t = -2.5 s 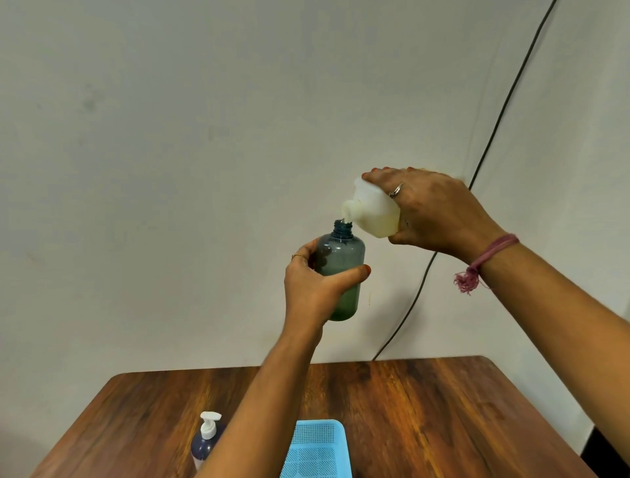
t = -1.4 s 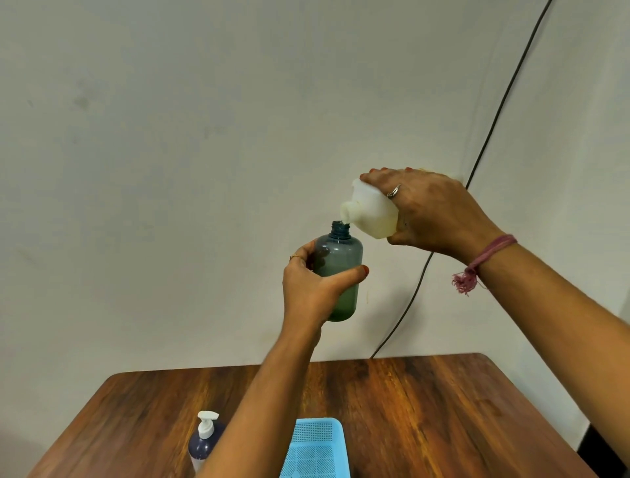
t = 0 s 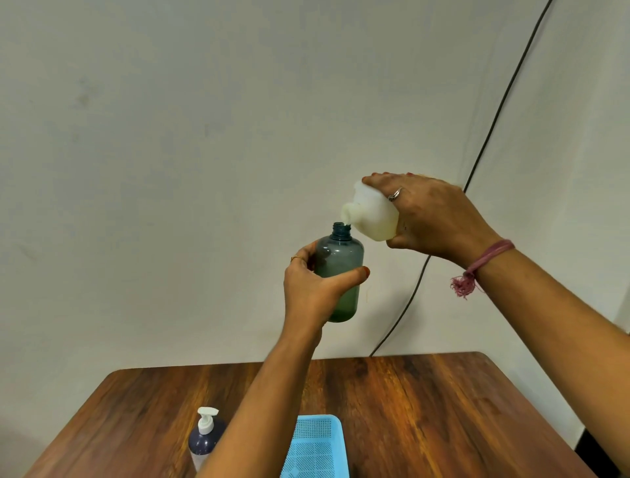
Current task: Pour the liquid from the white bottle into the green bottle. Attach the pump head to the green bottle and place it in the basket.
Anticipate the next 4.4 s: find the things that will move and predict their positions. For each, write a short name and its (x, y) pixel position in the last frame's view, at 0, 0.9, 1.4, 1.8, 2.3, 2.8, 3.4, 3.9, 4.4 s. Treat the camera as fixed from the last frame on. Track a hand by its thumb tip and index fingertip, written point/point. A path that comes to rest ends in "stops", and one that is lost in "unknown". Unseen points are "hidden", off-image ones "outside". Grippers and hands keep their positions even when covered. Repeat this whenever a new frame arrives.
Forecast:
white square plastic bottle: (385, 209) (352, 295) (333, 440) outside outside outside stops
green translucent bottle: (340, 275) (290, 333) (236, 477) outside outside outside outside outside (296, 405)
dark green pump head with yellow tube: hidden outside outside outside outside outside outside outside (353, 303)
left hand: (369, 268)/(327, 236) (316, 338)/(281, 296) outside/(238, 433) outside outside outside outside outside (317, 421)/(289, 374)
right hand: (390, 238)/(371, 179) (335, 309)/(353, 254) (315, 446)/(348, 397) outside outside outside outside outside (343, 308)/(339, 293)

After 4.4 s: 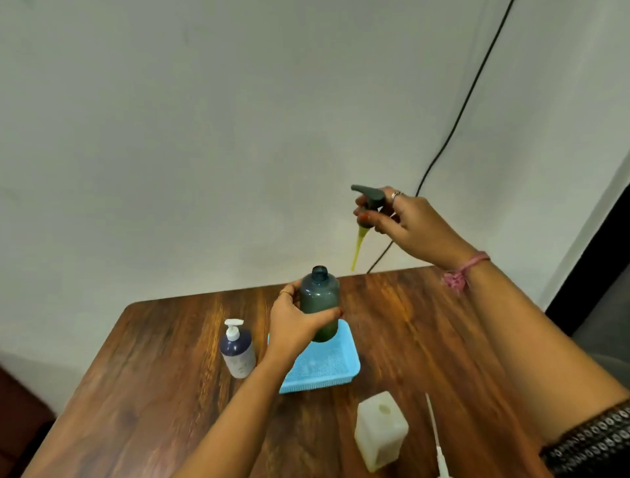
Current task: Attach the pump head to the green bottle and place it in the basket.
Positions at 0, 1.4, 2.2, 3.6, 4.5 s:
green translucent bottle: (320, 304) (360, 197) (366, 196) (366, 203) (357, 213)
dark green pump head with yellow tube: (370, 210) (362, 131) (370, 138) (369, 147) (357, 157)
left hand: (340, 313)/(311, 280) (381, 195)/(343, 174) (387, 196)/(346, 174) (389, 202)/(346, 180) (379, 211)/(339, 190)
right hand: (363, 214)/(357, 202) (360, 132)/(351, 127) (362, 156)/(362, 141) (365, 166)/(357, 149) (353, 174)/(344, 160)

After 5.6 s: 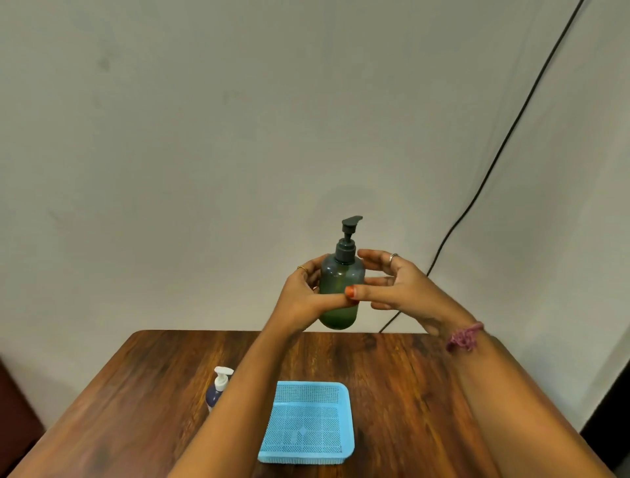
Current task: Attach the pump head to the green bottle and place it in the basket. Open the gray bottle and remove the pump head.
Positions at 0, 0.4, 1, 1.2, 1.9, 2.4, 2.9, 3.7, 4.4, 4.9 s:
green translucent bottle: (341, 291) (322, 320) (293, 399) (288, 409) (289, 422) stops
dark green pump head with yellow tube: (348, 239) (324, 277) (288, 370) (282, 381) (283, 390) stops
gray bottle with navy top: (215, 396) (215, 396) (215, 396) (215, 396) (215, 396) (215, 401) (246, 338) (338, 288) (366, 260) (363, 259)
white pump head: (222, 377) (222, 377) (222, 377) (222, 377) (222, 377) (222, 377) (270, 295) (350, 222) (371, 194) (367, 192)
left hand: (353, 299)/(333, 259) (318, 334)/(298, 285) (190, 397)/(191, 375) (185, 402)/(186, 380) (212, 413)/(195, 379) (230, 410)/(214, 378) (271, 346)/(245, 307) (373, 279)/(322, 244) (394, 250)/(348, 219) (392, 248)/(348, 220)
right hand: (348, 289)/(356, 252) (300, 314)/(321, 285) (262, 395)/(289, 381) (256, 404)/(283, 391) (261, 417)/(298, 391) (267, 419)/(299, 393) (250, 322)/(281, 301) (326, 234)/(344, 222) (368, 197)/(365, 189) (357, 199)/(370, 184)

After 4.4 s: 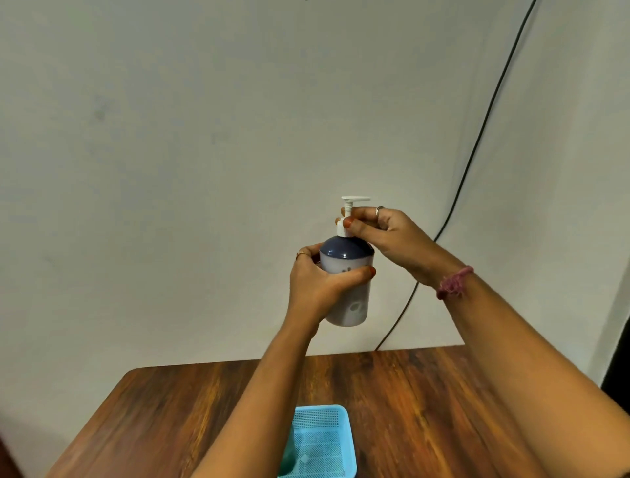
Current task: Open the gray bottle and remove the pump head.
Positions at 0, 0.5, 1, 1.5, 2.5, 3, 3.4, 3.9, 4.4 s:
gray bottle with navy top: (346, 279) (343, 278) (341, 275) (338, 275) (333, 278) (327, 282) (299, 289) (222, 316) (202, 347)
white pump head: (346, 220) (343, 218) (341, 214) (338, 217) (334, 221) (331, 223) (327, 204) (299, 195) (292, 226)
left hand: (370, 269)/(328, 243) (369, 266)/(329, 244) (366, 262)/(326, 242) (362, 263)/(323, 242) (358, 269)/(318, 247) (354, 272)/(315, 251) (332, 289)/(295, 260) (269, 317)/(243, 283) (254, 349)/(226, 310)
right hand: (342, 223)/(340, 216) (333, 226)/(345, 211) (339, 217)/(351, 197) (346, 206)/(358, 191) (350, 214)/(356, 197) (322, 230)/(349, 211) (317, 208)/(338, 197) (289, 194)/(313, 189) (280, 225)/(312, 217)

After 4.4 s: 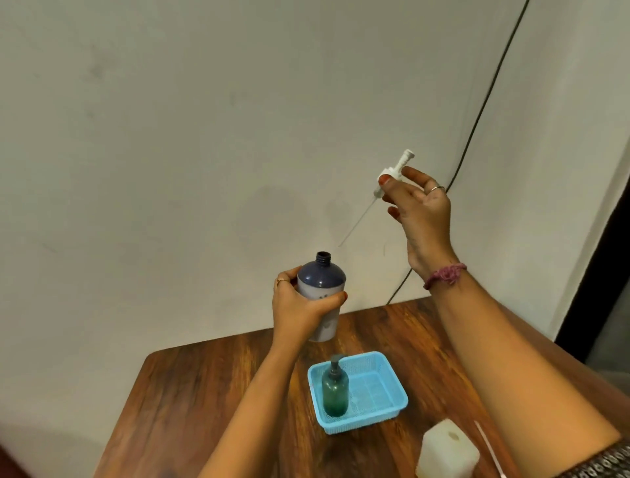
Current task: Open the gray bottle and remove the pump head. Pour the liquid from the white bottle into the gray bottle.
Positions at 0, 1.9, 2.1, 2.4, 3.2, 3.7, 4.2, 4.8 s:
white square plastic bottle: (446, 453) (446, 453) (448, 462) (443, 446) (446, 220) (448, 162) (452, 154) (451, 149)
gray bottle with navy top: (321, 298) (342, 477) (340, 468) (339, 447) (396, 260) (414, 217) stops
white pump head: (389, 177) outside outside outside hidden hidden hidden hidden
left hand: (346, 299)/(305, 268) outside/(328, 447) outside/(326, 439) (362, 464)/(325, 417) (417, 256)/(374, 230) (443, 209)/(393, 189) stops

